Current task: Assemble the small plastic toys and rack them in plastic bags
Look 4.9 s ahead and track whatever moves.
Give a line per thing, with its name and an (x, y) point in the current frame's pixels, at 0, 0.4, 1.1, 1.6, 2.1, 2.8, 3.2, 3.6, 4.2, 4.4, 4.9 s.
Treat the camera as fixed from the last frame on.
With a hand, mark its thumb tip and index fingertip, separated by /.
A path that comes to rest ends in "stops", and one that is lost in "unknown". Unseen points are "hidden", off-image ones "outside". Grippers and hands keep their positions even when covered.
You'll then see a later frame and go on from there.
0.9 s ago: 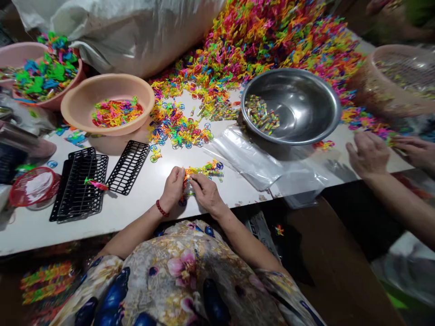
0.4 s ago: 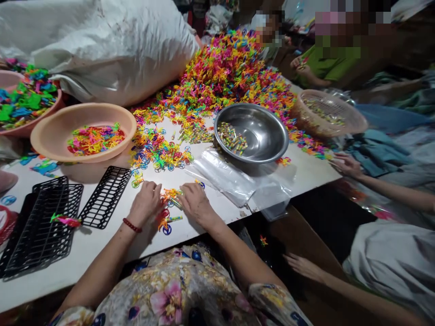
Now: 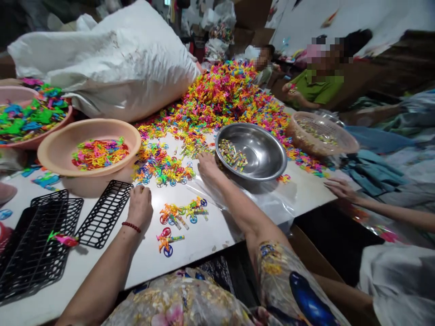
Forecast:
yellow-green toy bicycle with blue wheels: hidden hidden (144, 194) (148, 201) (159, 221) (150, 227) (155, 234) (157, 239) (158, 240) (161, 234) hidden
small candy tube: hidden (195, 151) (193, 155) (175, 198) (185, 223) (173, 233) (174, 231) (174, 232) (170, 243) (173, 236) (183, 221)
left hand: (148, 194)/(151, 195) (149, 194)/(153, 194) (148, 190)/(144, 188) (150, 193)/(147, 192) (161, 228)/(159, 219) (154, 229)/(149, 220) (156, 228)/(150, 226) (157, 227)/(153, 226) (156, 225)/(156, 225) (157, 216)/(159, 217) (146, 183)/(145, 176)
right hand: (201, 163)/(198, 160) (196, 156)/(194, 151) (190, 150)/(192, 151) (172, 194)/(173, 191) (176, 227)/(181, 225) (164, 234)/(165, 227) (165, 233)/(165, 231) (165, 234)/(165, 236) (160, 244)/(155, 242) (167, 235)/(162, 228) (183, 227)/(181, 210)

